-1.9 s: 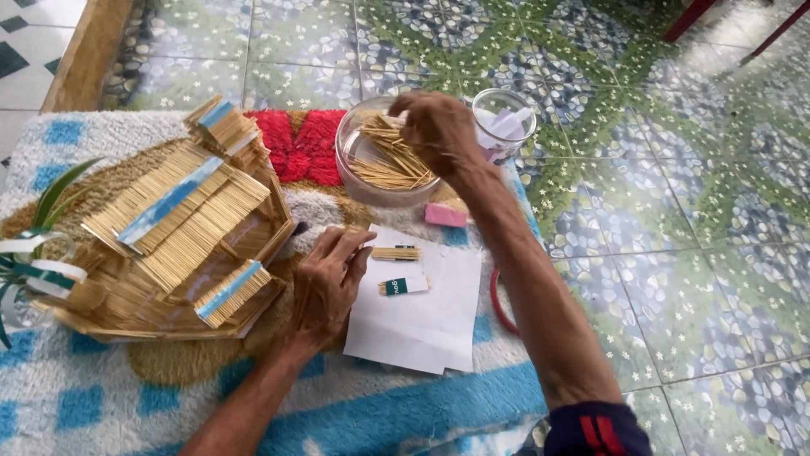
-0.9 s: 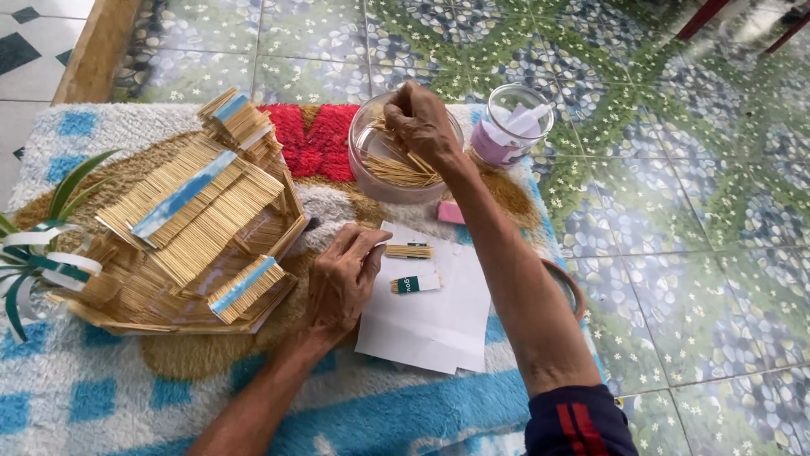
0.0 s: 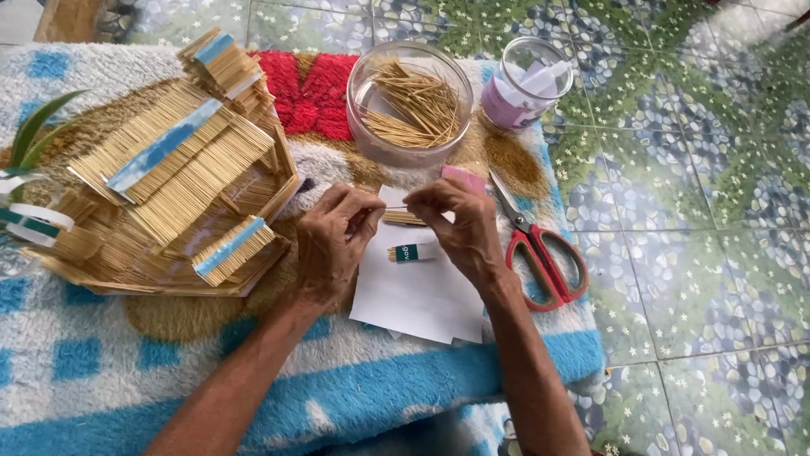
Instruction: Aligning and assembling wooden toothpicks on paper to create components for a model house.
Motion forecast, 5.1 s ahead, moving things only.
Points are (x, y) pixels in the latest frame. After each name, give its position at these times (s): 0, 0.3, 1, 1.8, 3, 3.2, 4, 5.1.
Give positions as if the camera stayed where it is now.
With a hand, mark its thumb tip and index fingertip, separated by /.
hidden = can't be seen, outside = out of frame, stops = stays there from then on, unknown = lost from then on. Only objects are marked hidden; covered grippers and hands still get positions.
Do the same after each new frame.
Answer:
wooden toothpick: (395, 208) (406, 206) (408, 211) (416, 209) hidden hidden hidden hidden
left hand: (384, 205)/(382, 207) (373, 204)/(380, 196) (383, 218)/(396, 209) (382, 221)/(394, 212) (386, 217)/(400, 211) (387, 215)/(400, 212) (376, 215)/(402, 204) (394, 242)/(402, 219)
right hand: (408, 205)/(405, 200) (429, 207)/(429, 202) (424, 205)/(415, 207) (432, 209)/(428, 206) (416, 215)/(417, 209) (418, 212)/(419, 209) (424, 247)/(420, 206) (424, 247)/(419, 218)

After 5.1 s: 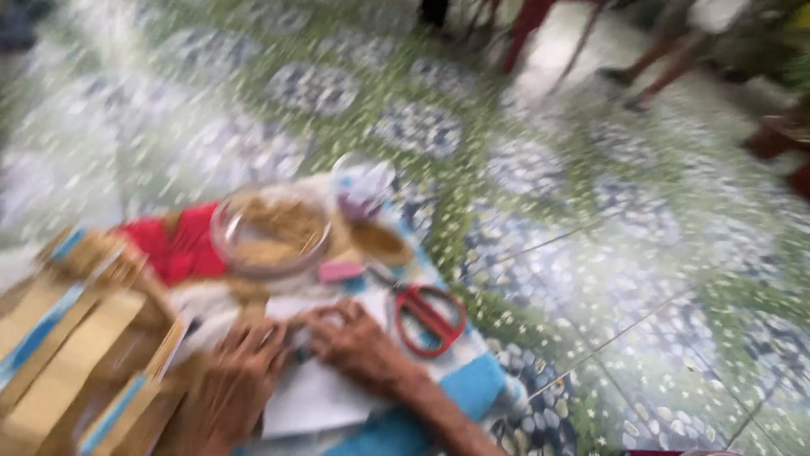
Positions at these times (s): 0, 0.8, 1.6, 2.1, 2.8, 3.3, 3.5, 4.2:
wooden toothpick: hidden hidden hidden hidden hidden (250, 227) (244, 215) (269, 319)
left hand: (287, 351)/(288, 328) (281, 345)/(279, 327) (280, 355)/(277, 328) (285, 351)/(285, 326) (287, 350)/(285, 323) (281, 350)/(279, 333) (278, 349)/(278, 331) (256, 329)/(257, 330)
right hand: (312, 346)/(300, 323) (308, 339)/(293, 315) (239, 237)/(244, 236) (256, 232)/(271, 234) (263, 249)/(266, 247) (253, 238)/(260, 231) (257, 213)/(253, 206) (283, 310)/(285, 299)

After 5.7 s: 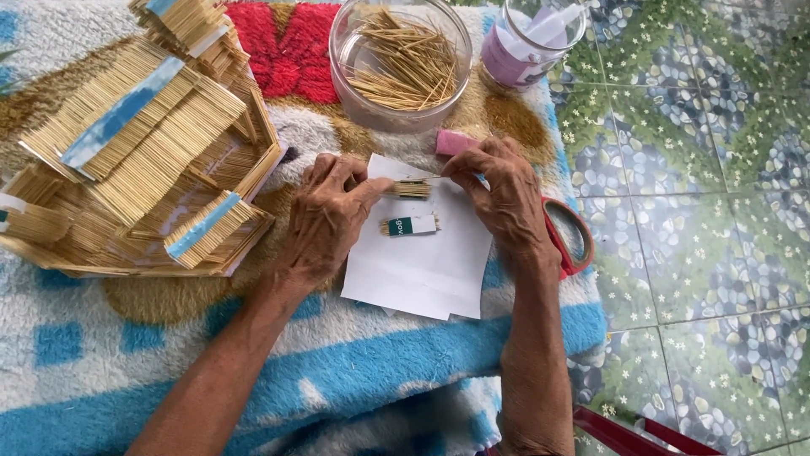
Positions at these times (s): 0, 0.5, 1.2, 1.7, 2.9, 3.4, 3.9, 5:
wooden toothpick: (421, 179) (422, 180) (408, 180) (402, 184) (404, 185) (407, 185) hidden hidden
left hand: (378, 189)/(383, 188) (381, 186)/(385, 188) (385, 183)/(385, 188) (382, 188)/(389, 179) (381, 183)/(385, 185) (381, 182)/(385, 187) (377, 181)/(384, 188) (390, 185)/(398, 170)
right hand: (448, 170)/(446, 171) (450, 172)/(447, 173) (427, 177)/(427, 174) (424, 182)/(421, 180) (419, 185)/(420, 181) (421, 186)/(416, 181) (432, 177)/(427, 175) (423, 198)/(428, 183)

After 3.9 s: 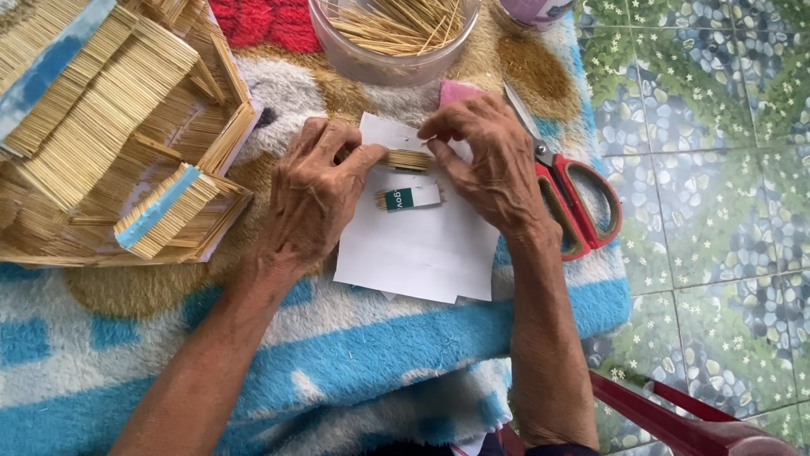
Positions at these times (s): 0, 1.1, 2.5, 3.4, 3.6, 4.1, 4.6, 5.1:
left hand: (366, 150)/(375, 158) (382, 154)/(391, 136) (390, 158)/(389, 141) (381, 164)/(404, 148) (375, 164)/(403, 147) (371, 170)/(401, 148) (373, 171)/(401, 150) (369, 170)/(404, 156)
right hand: (433, 142)/(427, 140) (422, 168)/(427, 150) (426, 159)/(429, 153) stops

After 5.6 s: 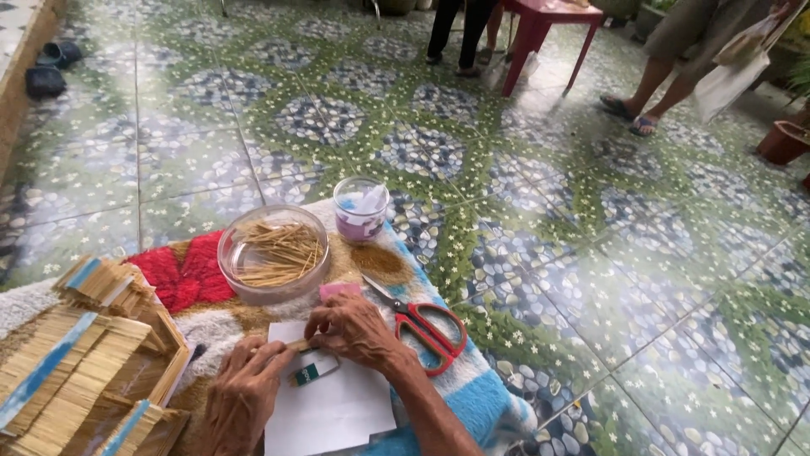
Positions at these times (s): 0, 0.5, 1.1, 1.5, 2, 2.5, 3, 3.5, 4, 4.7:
right hand: (311, 343)/(313, 339) (310, 344)/(313, 339) (310, 345)/(313, 341) (312, 344)/(311, 338) (308, 345)/(313, 341) (305, 340)/(303, 342) (328, 335)/(301, 337) (317, 355)/(298, 342) (326, 350)/(301, 340) (336, 360)/(301, 343)

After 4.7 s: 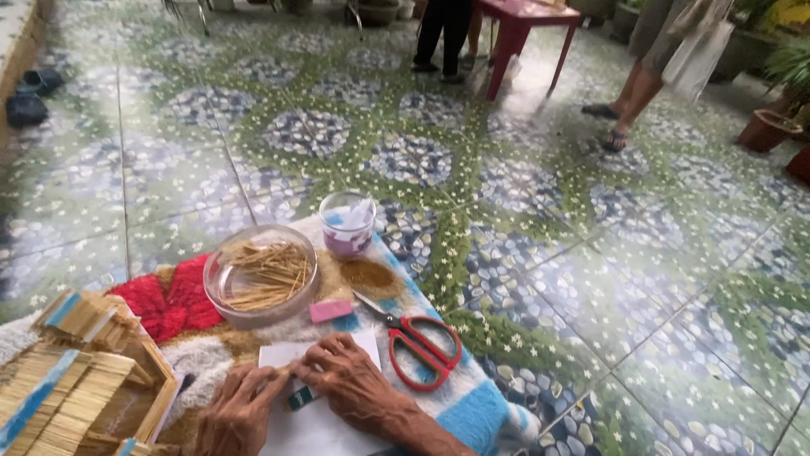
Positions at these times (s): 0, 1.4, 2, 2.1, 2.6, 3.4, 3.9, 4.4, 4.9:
left hand: (264, 389)/(287, 371) (258, 385)/(288, 364) (252, 381)/(265, 370) (258, 385)/(274, 373) (266, 387)/(279, 377) stops
right hand: (329, 381)/(292, 366) (328, 380)/(293, 368) (313, 371)/(302, 371) (313, 371)/(301, 371) (328, 359)/(301, 359) (337, 349)/(318, 359) (333, 350)/(313, 360) (333, 351)/(312, 359) (320, 360)/(289, 368)

